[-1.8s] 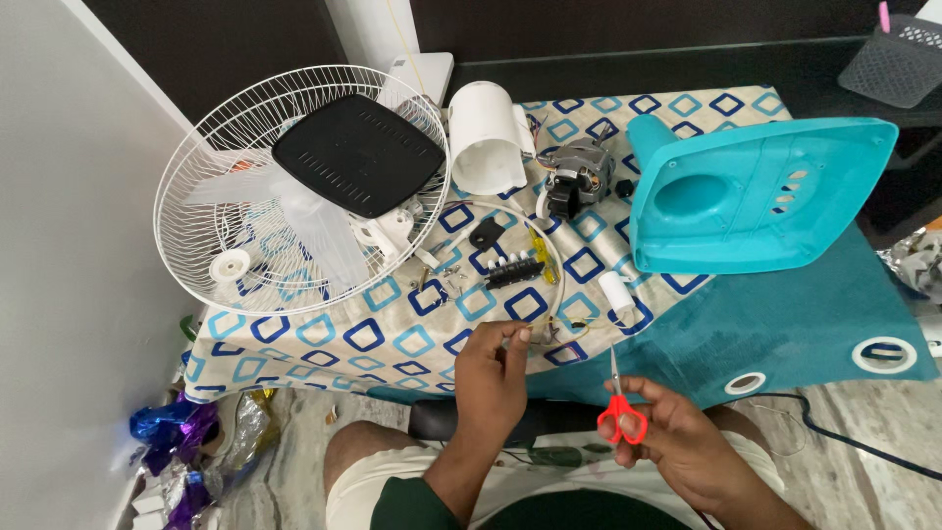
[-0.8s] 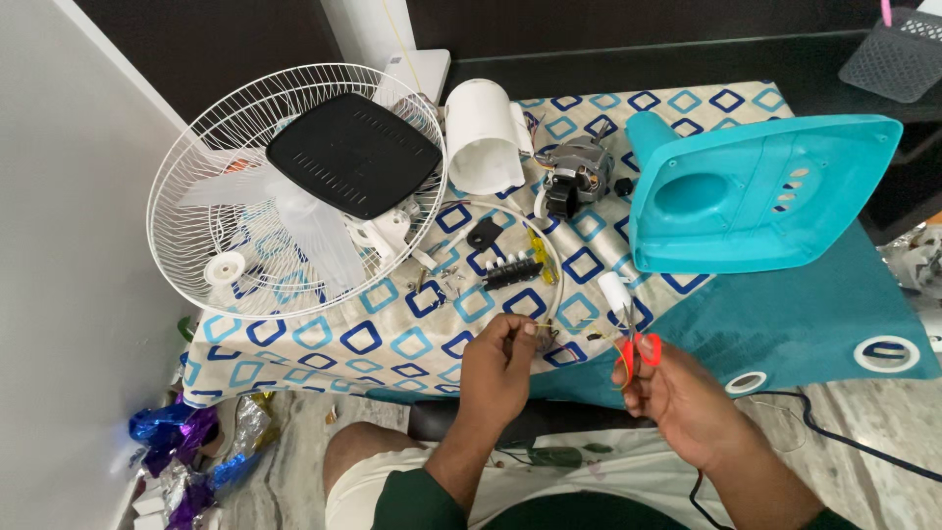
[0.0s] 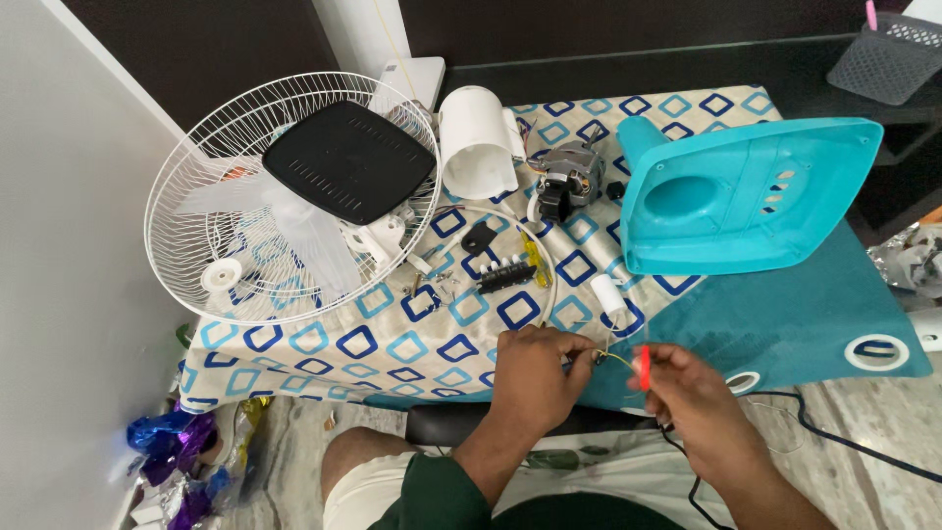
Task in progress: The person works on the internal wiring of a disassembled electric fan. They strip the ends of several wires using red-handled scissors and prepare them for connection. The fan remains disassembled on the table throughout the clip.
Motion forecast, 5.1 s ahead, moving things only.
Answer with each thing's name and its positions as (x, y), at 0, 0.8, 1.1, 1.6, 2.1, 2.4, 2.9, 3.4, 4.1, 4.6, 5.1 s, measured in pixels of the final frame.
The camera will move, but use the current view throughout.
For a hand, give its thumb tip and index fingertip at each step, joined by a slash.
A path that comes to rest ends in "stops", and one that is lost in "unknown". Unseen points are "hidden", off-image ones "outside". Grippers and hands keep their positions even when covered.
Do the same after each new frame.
red-handled scissors: (643, 361) (624, 389) (621, 387) (640, 373) (646, 349) (637, 345) (626, 364) (612, 374) (601, 376) (599, 377) (649, 346)
thin yellow wire: (614, 356) (604, 360) (606, 361) (592, 376) (592, 376) (592, 376) (583, 360) (572, 349) (576, 347) (574, 343) (565, 423)
left hand: (592, 358)/(594, 355) (589, 362)/(588, 358) (593, 366)/(592, 360) (544, 320)/(540, 315) (447, 302)/(437, 289) (535, 352)/(541, 335) (577, 356)/(578, 346) (561, 339)/(568, 334) (568, 340)/(569, 334) (562, 331)/(563, 324) (577, 382)/(581, 388)
right hand: (645, 361)/(635, 360) (647, 374)/(613, 402) (639, 377)/(613, 399) (659, 375)/(624, 380) (656, 348)/(633, 354) (645, 342)/(623, 350) (628, 362)/(611, 367) (620, 371)/(601, 388) (604, 378)/(592, 391) (600, 383)/(590, 389) (650, 348)/(635, 349)

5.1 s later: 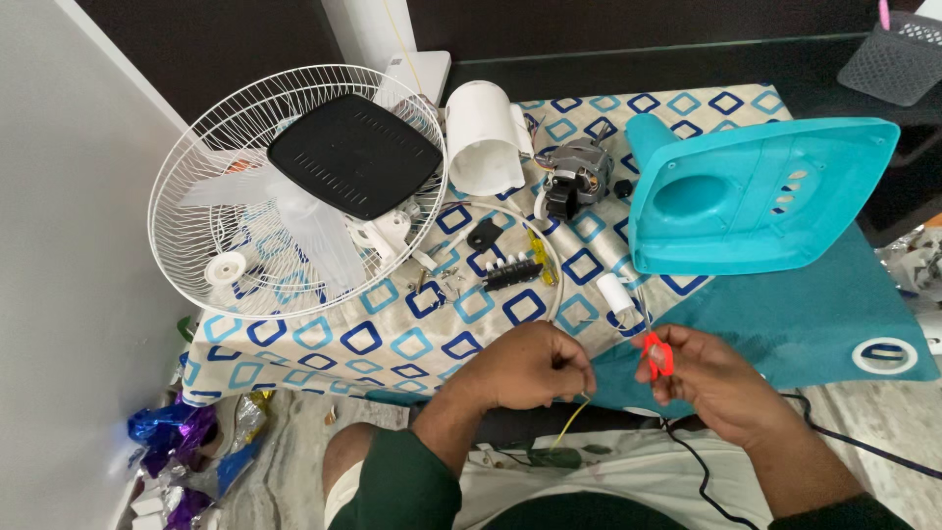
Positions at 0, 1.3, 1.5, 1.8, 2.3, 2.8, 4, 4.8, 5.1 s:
red-handled scissors: (653, 344) (662, 321) (631, 330) (595, 318) (592, 311) (593, 314) (595, 319) (613, 322) (611, 325)
white cylindrical capacitor with leads: (614, 294) (572, 323) (573, 332) (556, 343) (556, 348) (579, 371) (573, 373) (579, 356) (562, 369)
thin yellow wire: (570, 421) (523, 400) stops
left hand: (581, 380)/(586, 386) (552, 271)/(557, 277) (545, 279)/(551, 283) (537, 289)/(551, 282) (550, 308)/(552, 306) (565, 319)/(566, 324) (561, 317)/(555, 299) (565, 338)/(561, 335) (568, 344)/(564, 341)
right hand: (655, 346)/(639, 347) (650, 347)/(652, 311) (605, 349)/(609, 316) (576, 335)/(584, 313) (573, 326)/(576, 312) (575, 330)/(577, 314) (576, 333)/(580, 317) (591, 334)/(599, 315) (586, 333)/(599, 320)

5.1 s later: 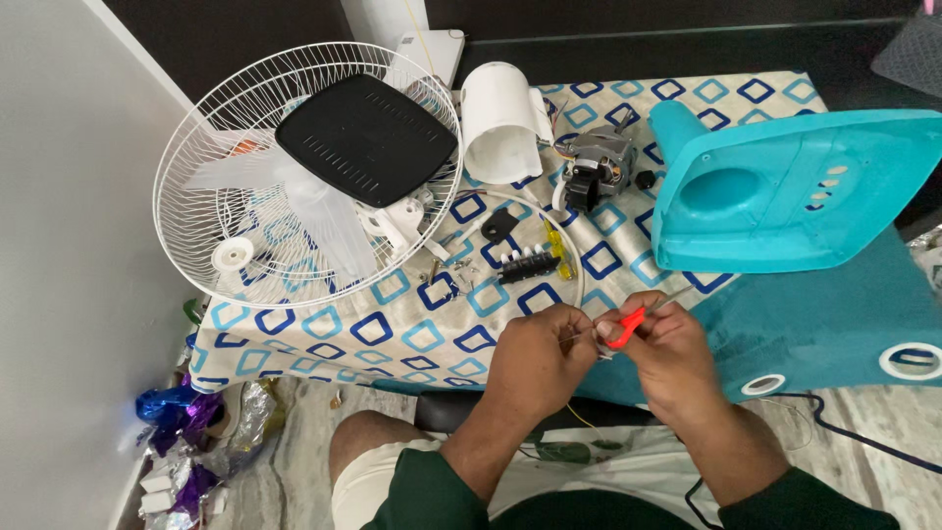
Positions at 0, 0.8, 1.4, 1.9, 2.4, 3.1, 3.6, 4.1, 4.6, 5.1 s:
red-handled scissors: (634, 321) (628, 310) (663, 291) (604, 370) (604, 369) (603, 365) (603, 362) (602, 359) (610, 362) (602, 364)
white cylindrical capacitor with leads: (582, 364) (527, 400) (520, 406) (529, 399) (527, 398) (528, 394) (528, 393) (525, 396) (529, 393) hidden
left hand: (592, 339)/(587, 336) (585, 332)/(580, 329) (570, 325)/(565, 327) (580, 324)/(576, 317) (579, 327)/(577, 319) (578, 321)/(576, 311) stops
right hand: (608, 328)/(622, 315) (600, 320)/(614, 303) (641, 295)/(646, 289) (587, 394)/(591, 379) (590, 388)/(592, 379) (588, 381)/(591, 375) (587, 379)/(589, 379) (586, 373)/(589, 373) stops

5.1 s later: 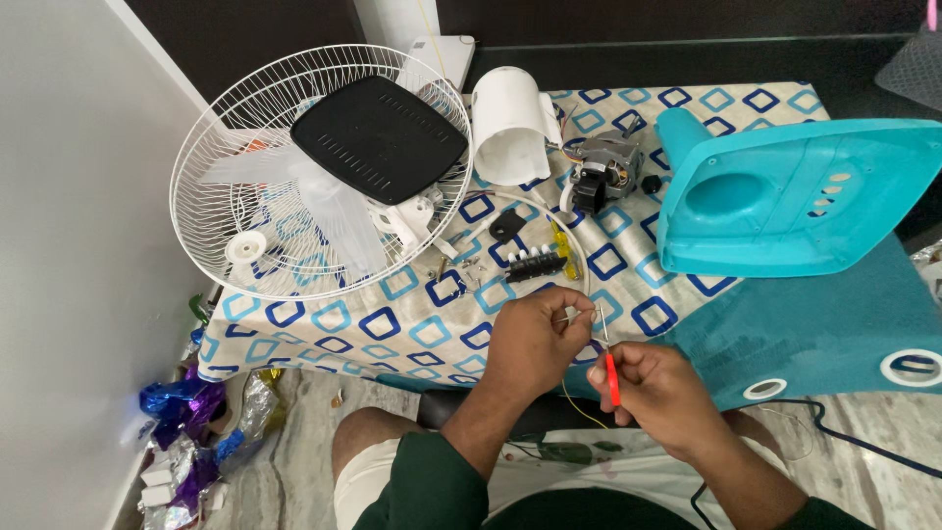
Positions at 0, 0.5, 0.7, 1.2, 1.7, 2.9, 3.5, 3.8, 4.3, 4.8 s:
red-handled scissors: (609, 364) (609, 365) (609, 364) (608, 361) (634, 353) (656, 348) (644, 337) (636, 350) (625, 362) (629, 361)
white cylindrical capacitor with leads: hidden hidden hidden hidden (537, 390) (571, 395) (549, 353) (560, 347) hidden hidden
left hand: (589, 319)/(586, 308) (590, 316)/(582, 309) (590, 319)/(582, 311) (590, 319)/(582, 308) (582, 310)/(576, 307) (598, 333)/(594, 313) (551, 291)/(567, 293) (572, 303)/(578, 298) (597, 329)/(603, 314) (600, 329)/(605, 312)
right hand: (595, 371)/(593, 377) (594, 375)/(592, 379) (591, 376)/(593, 382) (593, 376)/(592, 375) (619, 362)/(612, 361) (620, 350)/(637, 337) (612, 347)/(617, 334) (615, 381)/(626, 344) (603, 392)/(625, 368) (606, 388)/(611, 362)

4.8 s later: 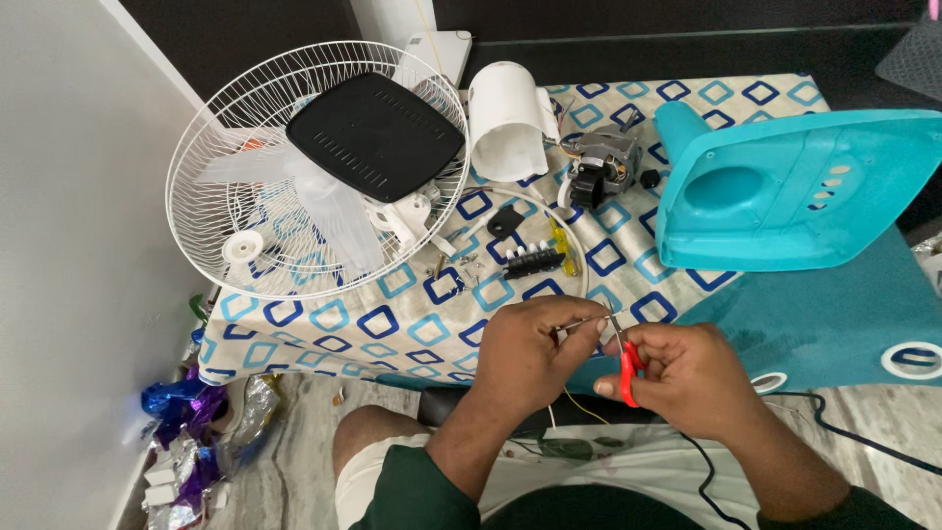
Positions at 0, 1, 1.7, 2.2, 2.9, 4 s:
left hand: (596, 329)/(601, 312) (597, 329)/(597, 319) (597, 327)/(596, 315) (595, 324)/(595, 312) (599, 324)/(596, 315) (588, 307)/(587, 297)
right hand: (603, 388)/(608, 361) (597, 388)/(614, 374) (595, 387)/(621, 385) (595, 387)/(625, 388) (596, 385)/(628, 388) (592, 368)/(615, 368)

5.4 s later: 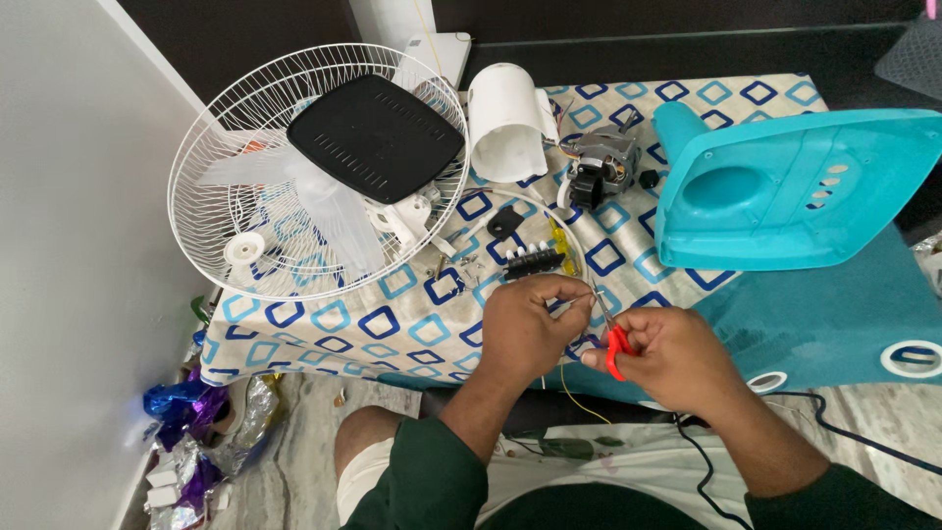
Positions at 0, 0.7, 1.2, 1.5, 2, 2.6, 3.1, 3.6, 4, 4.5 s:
red-handled scissors: (615, 340) (613, 342) (668, 313) (666, 319) (646, 321) (632, 330) (674, 313) (660, 324) (617, 379) (617, 369)
left hand: (588, 302)/(586, 295) (590, 309)/(586, 304) (603, 322)/(598, 318) (599, 325)/(595, 332) (603, 329)/(600, 329) (611, 343)/(594, 346) (583, 316)/(582, 319) (600, 324)/(600, 317) (591, 320)/(593, 308) (595, 328)/(596, 313)
right hand: (593, 363)/(608, 362) (594, 367)/(598, 349) (630, 318)/(644, 300) (625, 321)/(646, 307) (616, 327)/(629, 302) (612, 331)/(634, 308) (644, 318)/(664, 297) (627, 331)/(630, 309) (589, 396)/(586, 382) (588, 385)/(586, 383)

